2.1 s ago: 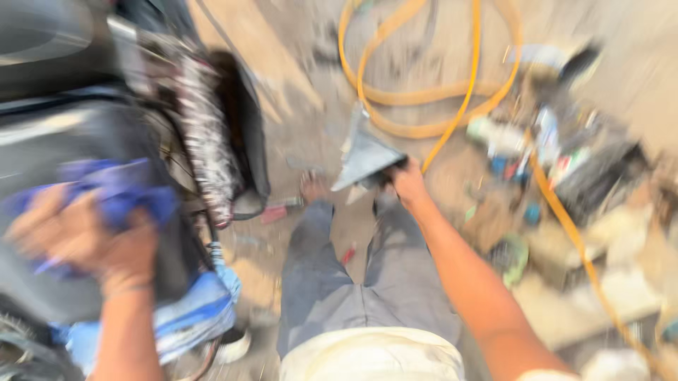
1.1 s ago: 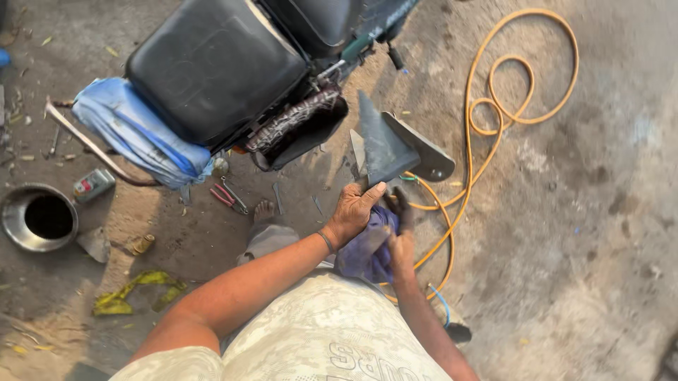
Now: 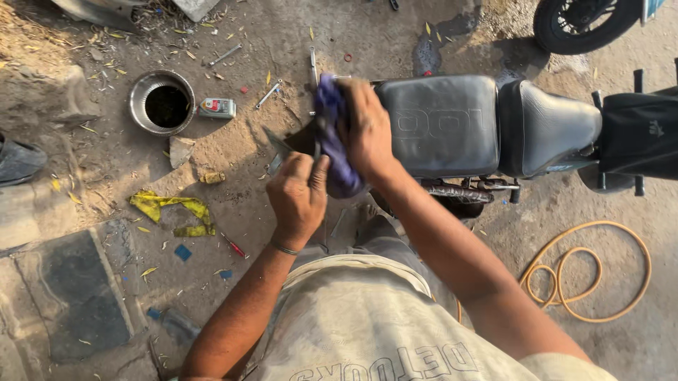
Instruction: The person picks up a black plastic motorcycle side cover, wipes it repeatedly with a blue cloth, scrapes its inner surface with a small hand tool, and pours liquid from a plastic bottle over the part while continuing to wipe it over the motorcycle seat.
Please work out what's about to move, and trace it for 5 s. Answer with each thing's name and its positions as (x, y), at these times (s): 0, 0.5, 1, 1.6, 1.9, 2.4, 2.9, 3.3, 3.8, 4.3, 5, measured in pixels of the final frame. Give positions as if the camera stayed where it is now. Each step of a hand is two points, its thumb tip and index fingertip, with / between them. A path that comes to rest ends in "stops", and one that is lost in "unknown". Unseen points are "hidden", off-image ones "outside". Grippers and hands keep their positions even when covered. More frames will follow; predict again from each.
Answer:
black plastic motorcycle cover: (303, 140) (332, 119) (295, 130) (314, 206) (261, 184) (253, 186) (228, 215) (254, 247) (260, 192) (149, 188) (122, 260)
purple-blue cloth: (335, 138) (389, 122) (341, 148) (293, 108) (288, 78) (273, 103) (256, 173) (162, 216) (160, 74) (189, 242) (219, 227)
left hand: (324, 156)/(311, 169) (312, 138)/(328, 130) (271, 159)/(305, 128) (259, 179)/(290, 140) (204, 201)/(245, 152) (197, 204)/(203, 172) (168, 222)/(169, 217) (182, 220)/(179, 204) (224, 206)/(230, 189) (182, 193)/(197, 175) (139, 219)/(153, 196)
right hand: (339, 124)/(339, 91) (386, 184)/(387, 147) (344, 185)/(318, 155) (333, 171)/(300, 141) (315, 121)/(294, 85) (284, 113)/(297, 67) (264, 145)/(246, 104) (215, 223)/(166, 192) (163, 47)/(153, 4) (196, 264)/(155, 233) (232, 236)/(223, 225)

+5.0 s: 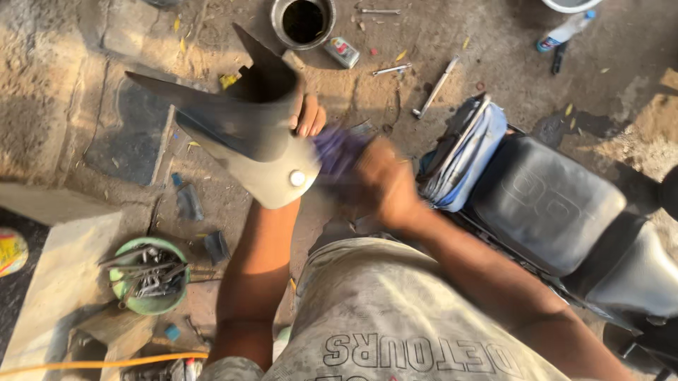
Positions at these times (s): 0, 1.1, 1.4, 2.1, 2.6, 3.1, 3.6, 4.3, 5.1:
black plastic motorcycle cover: (244, 129) (332, 185) (337, 199) (320, 196) (326, 192) (304, 175) (317, 192) (358, 235) (380, 260)
purple-blue cloth: (341, 157) (368, 120) (386, 165) (373, 155) (359, 164) (383, 202) (356, 165) (377, 221) hidden
left hand: (276, 107)/(297, 96) (327, 143)/(340, 132) (352, 155)/(350, 155) (348, 141)/(337, 143) (351, 111)/(352, 122) (301, 97)/(297, 111) (307, 131)/(305, 139) (338, 185)/(337, 192) (384, 203)/(374, 202)
right hand: (344, 171)/(346, 158) (385, 198)/(366, 181) (364, 214)/(356, 218) (340, 234)/(326, 217) (357, 205)/(351, 190) (406, 218)/(388, 202) (387, 172)/(379, 165) (376, 236)/(369, 210) (390, 262)/(384, 257)

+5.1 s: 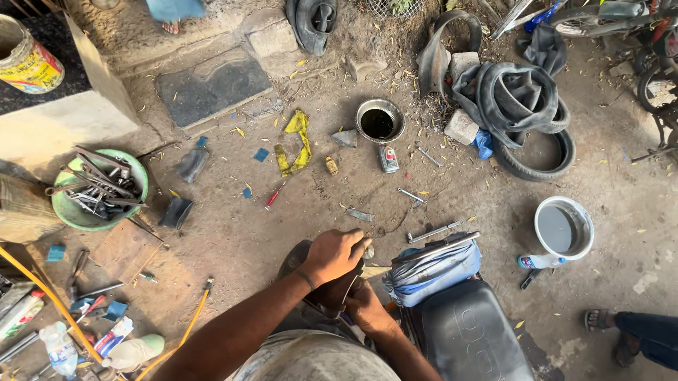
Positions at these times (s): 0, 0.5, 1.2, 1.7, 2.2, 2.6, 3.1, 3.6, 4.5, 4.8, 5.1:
black plastic motorcycle cover: (331, 286) (326, 280) (338, 245) (350, 248) (357, 268) (376, 221) (335, 183) (336, 196) (261, 147) (313, 169) (311, 171)
purple-blue cloth: hidden hidden (361, 286) (359, 279) (357, 273) (356, 269) (336, 252) (304, 266) (366, 205) (372, 206) (325, 216)
left hand: (366, 244)/(358, 241) (356, 235)/(348, 234) (362, 200)/(357, 201) (364, 215)/(354, 224) (359, 232)/(360, 234) (357, 223)/(358, 211) (305, 160)/(314, 161) (312, 171)/(316, 177) (232, 145)/(254, 135) (284, 147)/(296, 141) (286, 148)/(292, 147)
right hand: (334, 298)/(333, 289) (333, 290)/(328, 272) (370, 276)/(365, 273) (369, 257)/(359, 249) (360, 267)/(358, 250) (390, 230)/(382, 222) (348, 238)/(339, 221) (341, 244)/(336, 210) (394, 204)/(407, 188) (323, 210)/(318, 186) (321, 210)/(319, 196)

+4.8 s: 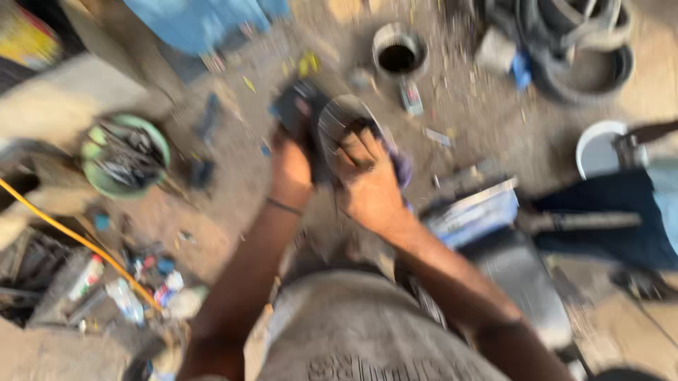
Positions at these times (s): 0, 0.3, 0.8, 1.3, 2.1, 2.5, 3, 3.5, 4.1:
black plastic motorcycle cover: (331, 127) (328, 130) (347, 148) (347, 159) (335, 151) (345, 153) (338, 175) (347, 175) (282, 187)
purple-blue cloth: (399, 167) (348, 182) (344, 208) (387, 131) (361, 206) (357, 210) (353, 214) (354, 229) (370, 285)
left hand: (295, 105)/(308, 97) (297, 107)/(305, 103) (322, 125)/(328, 120) (328, 135)/(346, 130) (313, 127)/(316, 120) (315, 131)/(315, 126) (325, 155)/(329, 154) (323, 153)/(322, 151) (238, 174)/(258, 160)
right hand: (345, 176)/(338, 150) (343, 175)/(339, 160) (355, 174)/(354, 161) (390, 147)/(400, 138) (354, 170)/(356, 138) (355, 174)/(364, 142) (356, 193)/(356, 187) (359, 189)/(364, 182) (399, 266)/(417, 270)

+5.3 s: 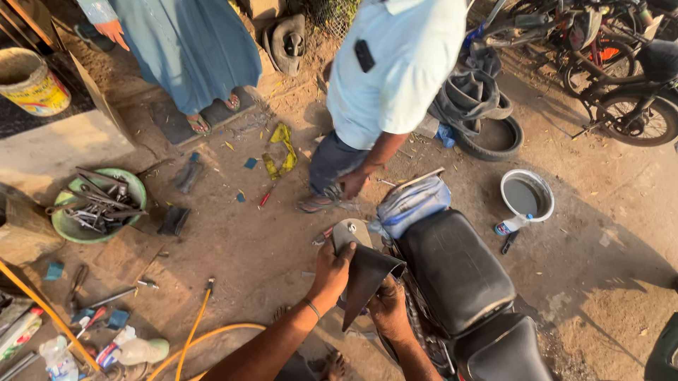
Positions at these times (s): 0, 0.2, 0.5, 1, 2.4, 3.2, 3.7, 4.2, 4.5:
black plastic motorcycle cover: (366, 267) (363, 275) (389, 309) (353, 268) (338, 272) (325, 260) (339, 256) (338, 257) (337, 251)
purple-blue cloth: (375, 293) (380, 307) (380, 301) (378, 291) (320, 318) (328, 310) (332, 305) (340, 292) (344, 285)
left hand: (352, 244)/(350, 238) (346, 253)/(347, 251) (369, 276)/(367, 276) (340, 251)/(343, 240) (322, 253)/(323, 252) (306, 241)/(305, 243) (322, 238)/(322, 231) (320, 239)/(324, 237) (314, 227)/(321, 230)
right hand: (364, 290)/(360, 284) (373, 314)/(369, 305) (385, 305)/(386, 295) (385, 293)/(384, 280) (342, 288)/(336, 274) (349, 297)/(350, 277) (344, 269)/(338, 254) (347, 274)/(339, 263) (348, 283)/(338, 268)

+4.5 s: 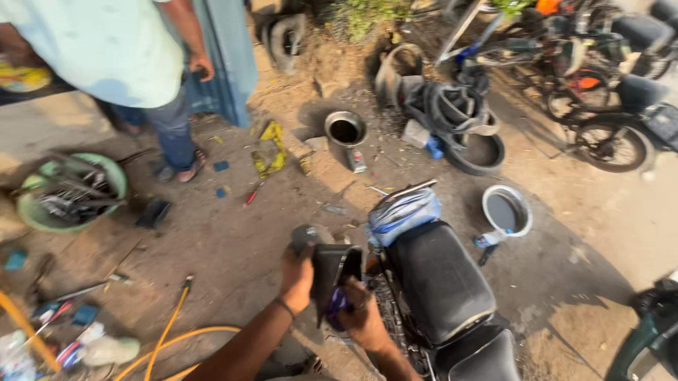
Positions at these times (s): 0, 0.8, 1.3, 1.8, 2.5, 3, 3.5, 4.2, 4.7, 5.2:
black plastic motorcycle cover: (332, 270) (328, 268) (318, 268) (326, 260) (320, 257) (299, 232) (308, 234) (305, 257) (325, 316) (316, 268)
purple-blue cloth: (338, 307) (321, 315) (311, 320) (323, 302) (308, 320) (340, 266) (314, 283) (361, 258) (327, 233) (293, 322)
left hand: (309, 243)/(316, 246) (315, 248)/(321, 233) (299, 246)/(296, 247) (310, 238)/(312, 236) (290, 230)/(302, 229) (274, 219)/(293, 227) (295, 211)/(297, 211) (313, 245)/(314, 227) (337, 281)/(328, 276) (304, 249)/(296, 237)
right hand: (341, 305)/(333, 289) (338, 287)/(340, 260) (328, 295)/(327, 270) (331, 277)/(329, 254) (321, 323)/(310, 312) (340, 278)/(349, 254) (313, 290)/(307, 283) (360, 253)/(361, 248) (351, 220)/(353, 210) (343, 251)/(342, 242)

